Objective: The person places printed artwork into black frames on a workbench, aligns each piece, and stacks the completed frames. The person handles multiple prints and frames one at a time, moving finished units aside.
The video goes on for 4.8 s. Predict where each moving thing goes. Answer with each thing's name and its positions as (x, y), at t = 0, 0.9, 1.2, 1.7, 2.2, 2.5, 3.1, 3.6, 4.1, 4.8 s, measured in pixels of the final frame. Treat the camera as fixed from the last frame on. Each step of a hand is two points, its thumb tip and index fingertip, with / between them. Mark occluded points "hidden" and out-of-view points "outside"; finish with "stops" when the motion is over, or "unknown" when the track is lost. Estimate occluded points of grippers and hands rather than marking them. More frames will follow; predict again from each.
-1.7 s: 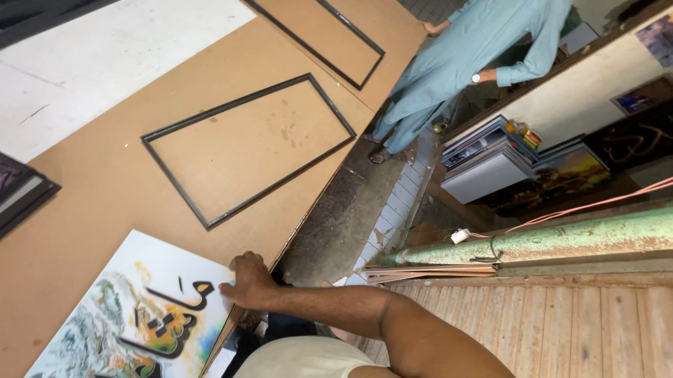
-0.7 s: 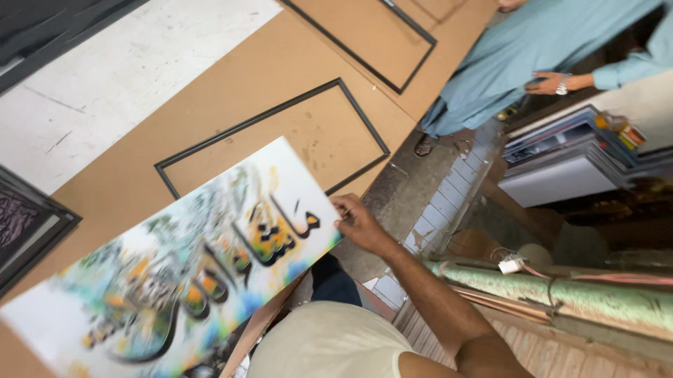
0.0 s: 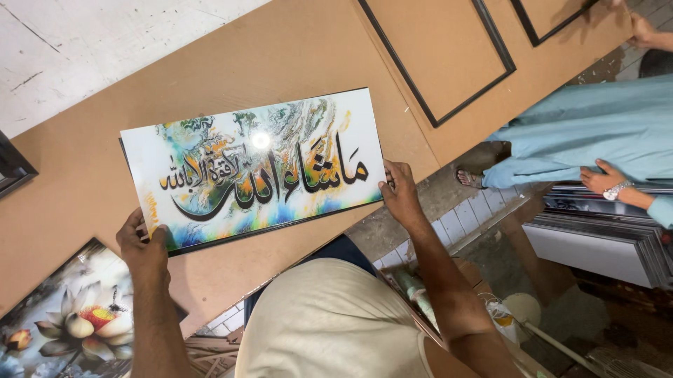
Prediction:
green and white calligraphy print: (252, 168) (256, 169) (259, 169) (258, 170) (259, 168) (261, 168) (266, 168) (263, 171) (259, 169) (259, 166)
black rectangular frame: (252, 171) (256, 169) (259, 169) (258, 170) (259, 168) (261, 168) (268, 168) (264, 172) (260, 169) (259, 166)
left hand: (164, 227)/(142, 211) (166, 236)/(119, 221) (165, 256)/(155, 244) (164, 254)/(158, 247) (169, 256)/(162, 252) (170, 253)/(171, 250) (138, 161)/(123, 166) (138, 165)/(114, 160) (290, 228)/(269, 199) (202, 251)/(159, 253)
right hand: (381, 184)/(381, 161) (383, 188)/(390, 163) (385, 195)/(385, 184) (386, 187)/(386, 182) (394, 171)/(391, 168) (388, 172)/(390, 170) (352, 82)/(355, 68) (353, 80)/(353, 76) (254, 150)/(247, 109) (352, 163)/(379, 133)

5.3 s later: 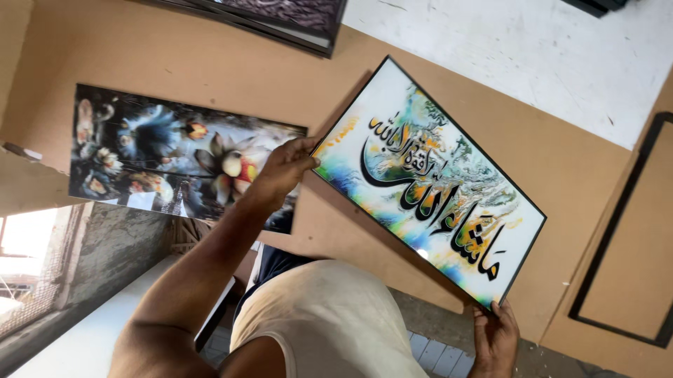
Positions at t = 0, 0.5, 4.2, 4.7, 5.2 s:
green and white calligraphy print: (431, 184) outside outside stops
black rectangular frame: (431, 184) outside outside stops
dark lotus flower print: (187, 158) (187, 158) (223, 148) (203, 146) (190, 146)
left hand: (315, 161)/(320, 142) outside unknown
right hand: (491, 301)/(491, 287) (364, 77)/(375, 61) (277, 224)/(302, 227) (273, 225)/(298, 229) (253, 231)/(278, 210)

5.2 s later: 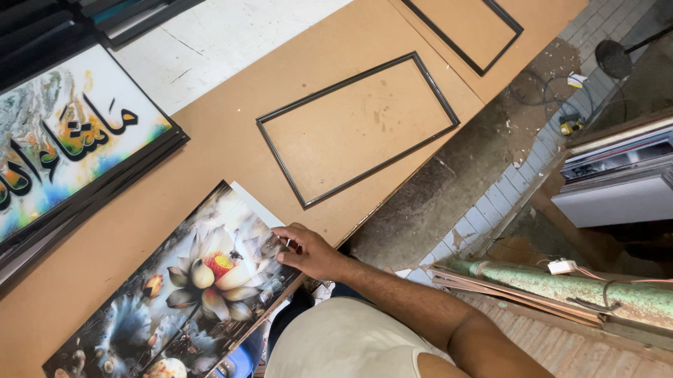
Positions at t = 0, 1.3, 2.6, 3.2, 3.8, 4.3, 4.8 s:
dark lotus flower print: (179, 299) (349, 137) (356, 130) (359, 134) (361, 123) (352, 127) (355, 122)
left hand: (123, 353)/(96, 360) (299, 189)/(280, 180) (307, 201)/(297, 201) (296, 193)/(277, 204) (256, 140)/(254, 140) (283, 143)/(250, 144) (384, 173)/(362, 150)
right hand: (278, 259)/(273, 232) (446, 117)/(444, 97) (460, 106)/(454, 103) (449, 98)/(455, 93) (416, 41)/(410, 40) (394, 60)/(397, 48) (349, 114)/(337, 81)

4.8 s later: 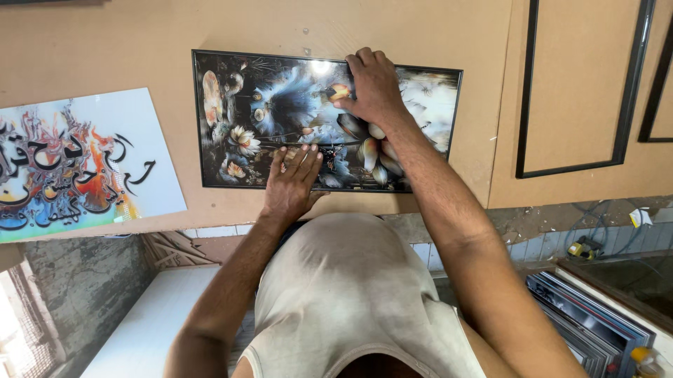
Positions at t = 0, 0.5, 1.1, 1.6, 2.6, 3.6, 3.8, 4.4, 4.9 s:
dark lotus flower print: (326, 124) (321, 125) (336, 125) (240, 45) outside outside stops
black rectangular frame: (326, 124) (321, 125) (337, 124) (248, 45) outside outside stops
black rectangular frame: (584, 73) (584, 73) (584, 73) (584, 73) (584, 73) (491, 56) (455, 62) (317, 140) (313, 144)
left hand: (323, 195)/(318, 156) (255, 166)/(220, 139) (209, 171)/(198, 160) outside outside outside/(10, 180) outside outside outside
right hand: (333, 107)/(349, 55) (412, 139)/(451, 107) (438, 183)/(441, 173) (323, 155)/(325, 130) outside (396, 139)/(420, 125) (374, 154)/(379, 134) (317, 212)/(302, 199) (206, 213)/(207, 190)

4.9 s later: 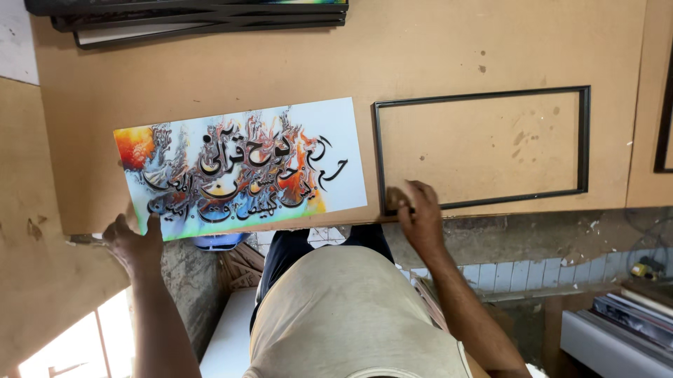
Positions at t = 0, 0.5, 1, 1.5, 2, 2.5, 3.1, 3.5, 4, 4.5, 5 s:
orange multicolored calligraphy print: (244, 168) (245, 169) (260, 163) (433, 158) (460, 151) (458, 151) (467, 149) (473, 145) (459, 148) stops
black rectangular frame: (484, 150) (484, 150) (484, 150) (484, 150) (484, 150) (484, 150) (493, 148) (497, 144) (479, 146) stops
left hand: (157, 210)/(126, 206) (153, 208)/(134, 213) (148, 209)/(137, 187) (360, 199)/(349, 174) (395, 197)/(385, 172) (397, 198)/(377, 172) (394, 214)/(387, 202) (393, 210)/(384, 199) (378, 199)/(367, 193) (393, 94)/(381, 92) (386, 100)/(372, 85)
right hand: (403, 205)/(408, 183) (348, 195)/(363, 187) (390, 194)/(391, 172) (571, 191)/(579, 170) (592, 183)/(598, 162) (585, 184)/(593, 161) (598, 189)/(593, 178) (616, 183)/(607, 178) (588, 189)/(590, 185) (588, 98)/(587, 92) (586, 99)/(584, 96)

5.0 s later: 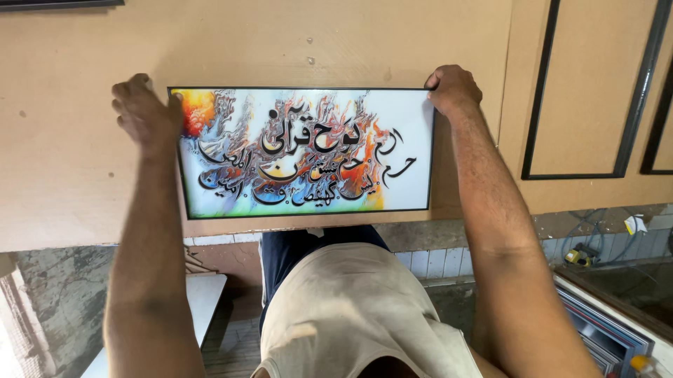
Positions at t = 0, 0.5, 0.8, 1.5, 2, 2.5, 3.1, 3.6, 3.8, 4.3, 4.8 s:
orange multicolored calligraphy print: (305, 153) (304, 149) (304, 151) (278, 149) outside outside outside outside stops
black rectangular frame: (305, 153) (305, 149) (305, 150) (278, 149) outside outside outside outside stops
left hand: (177, 99)/(149, 81) (317, 218)/(306, 184) (312, 218)/(296, 184) (141, 192)/(143, 171) outside outside outside outside outside outside outside
right hand: (432, 97)/(430, 92) (311, 133)/(325, 86) (311, 135)/(329, 85) (413, 208)/(414, 190) (136, 106)/(150, 74) outside outside (83, 8)/(120, 12) (75, 34)/(106, 26) (68, 28)/(93, 14) (53, 23)/(78, 7)

